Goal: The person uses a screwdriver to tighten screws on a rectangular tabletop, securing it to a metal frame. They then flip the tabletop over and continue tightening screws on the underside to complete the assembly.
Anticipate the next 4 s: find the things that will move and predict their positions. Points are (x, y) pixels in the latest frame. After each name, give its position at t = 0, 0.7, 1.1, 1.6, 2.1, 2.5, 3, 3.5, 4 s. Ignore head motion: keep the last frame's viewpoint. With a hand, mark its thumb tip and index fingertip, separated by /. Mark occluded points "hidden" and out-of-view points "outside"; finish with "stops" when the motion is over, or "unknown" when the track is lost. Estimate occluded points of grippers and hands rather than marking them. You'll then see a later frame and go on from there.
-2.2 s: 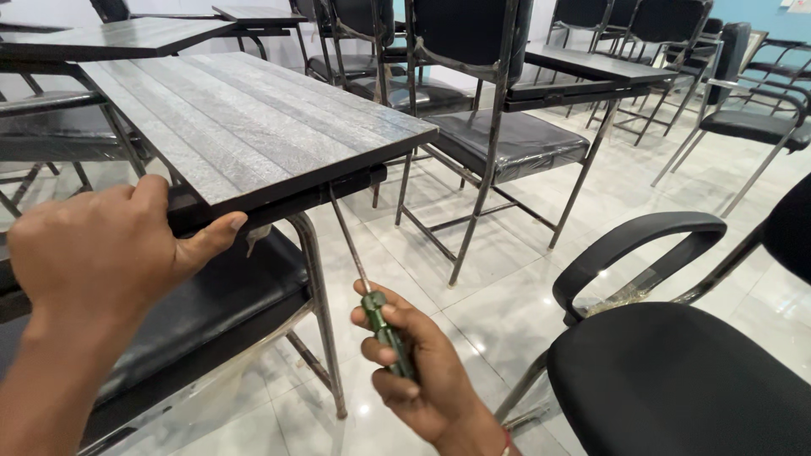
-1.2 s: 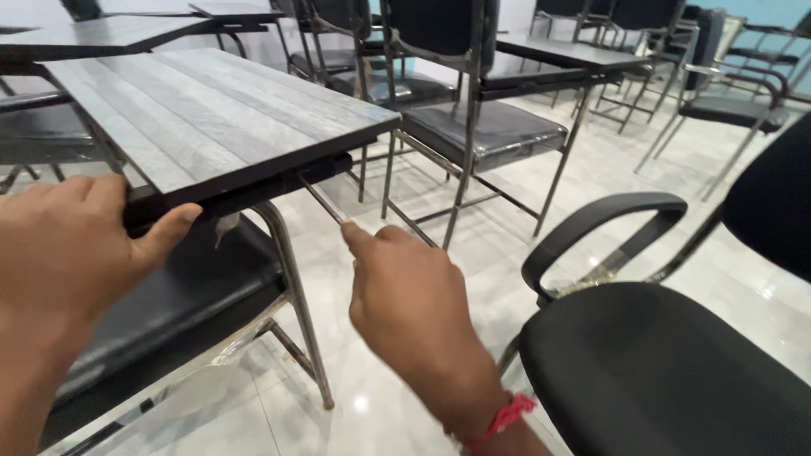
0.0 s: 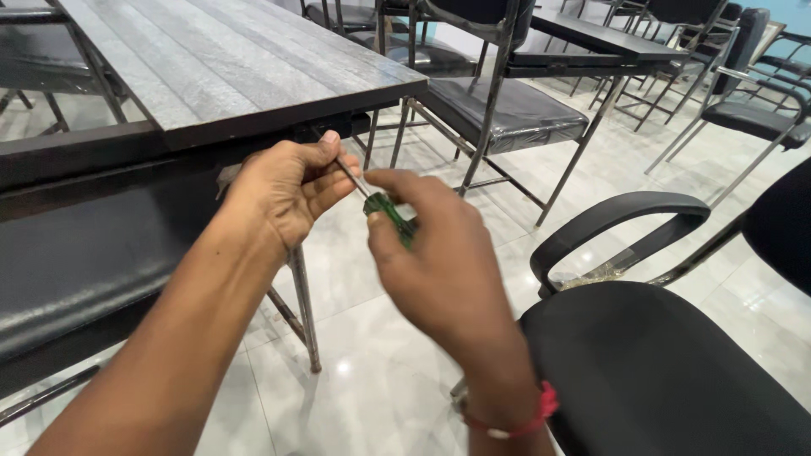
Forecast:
green-handled screwdriver: (378, 205) (372, 185) (370, 189) (373, 178) (384, 188) (390, 187) (396, 190) (374, 191) (374, 209)
left hand: (333, 133)/(340, 148) (327, 124)/(337, 154) (326, 123)/(338, 149) (322, 119)/(339, 138) (358, 127)/(357, 152) (348, 134)/(363, 152) (345, 136)/(354, 146) (339, 127)/(341, 140) (334, 134)/(346, 141)
right hand: (371, 216)/(371, 171) (387, 180)/(396, 202) (350, 187)/(372, 174) (381, 193)/(397, 179) (416, 170)/(406, 184) (412, 188)/(429, 183) (409, 201)/(426, 186) (395, 196)/(388, 185) (362, 224)/(347, 217)

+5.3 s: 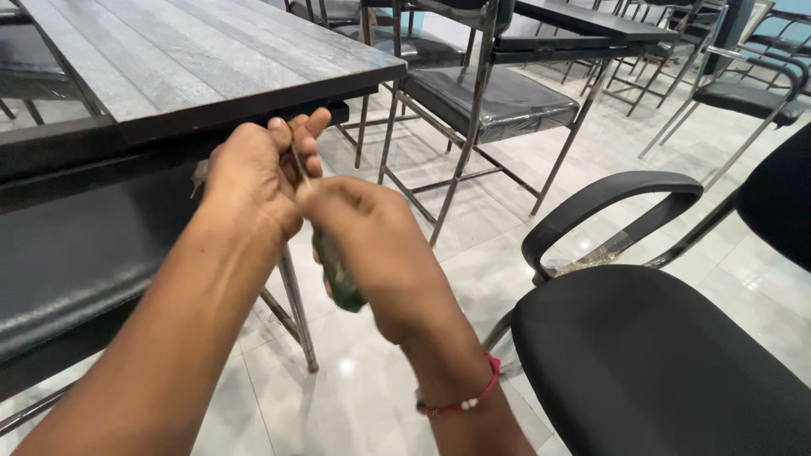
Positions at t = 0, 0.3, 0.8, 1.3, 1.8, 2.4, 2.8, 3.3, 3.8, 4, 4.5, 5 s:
green-handled screwdriver: (322, 234) (339, 190) (349, 194) (338, 190) (321, 218) (310, 223) (308, 204) (329, 211) (308, 213) (304, 231) (297, 255) (288, 254)
left hand: (286, 122)/(305, 118) (280, 113)/(309, 108) (289, 104)/(306, 115) (283, 108)/(302, 113) (287, 132)/(295, 115) (280, 130)/(290, 113) (264, 123)/(276, 110) (274, 124)/(292, 145) (259, 138)/(274, 138) (257, 133)/(273, 144) (251, 133)/(271, 143) (251, 146)/(269, 141)
right hand: (311, 191)/(293, 195) (362, 178)/(304, 172) (357, 194)/(322, 187) (367, 169)/(301, 183) (298, 210)/(300, 219) (285, 219)/(298, 188) (335, 187)/(296, 197) (318, 222)/(323, 204) (316, 206)/(275, 206) (304, 248)/(309, 234) (266, 223)/(246, 212) (275, 223)/(260, 234)

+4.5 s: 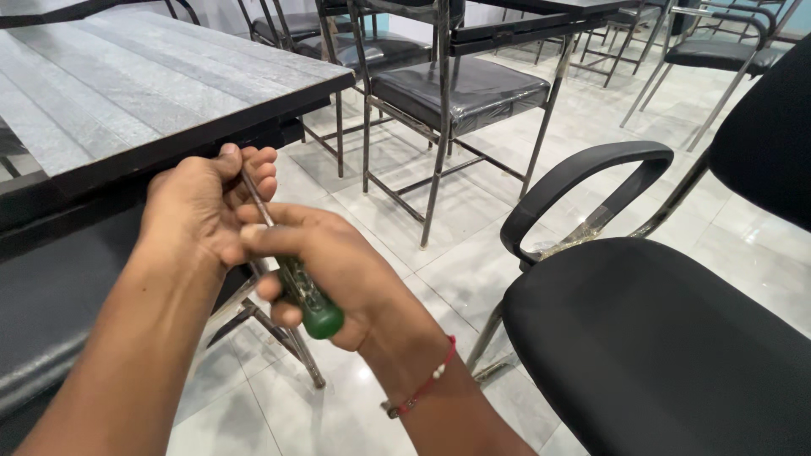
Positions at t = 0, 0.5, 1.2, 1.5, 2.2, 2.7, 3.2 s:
green-handled screwdriver: (286, 257) (278, 258) (286, 251) (299, 221) (293, 209) (314, 204) (324, 197)
left hand: (229, 145)/(250, 152) (231, 158)/(248, 151) (222, 148)/(246, 154) (262, 170)/(263, 147) (245, 171)/(243, 166) (250, 178)/(243, 168) (261, 169)/(253, 159)
right hand: (251, 229)/(231, 222) (261, 228)/(248, 242) (270, 230)/(256, 206) (285, 232)/(278, 189) (305, 207)/(287, 177) (316, 217)/(312, 185) (341, 189)/(358, 190)

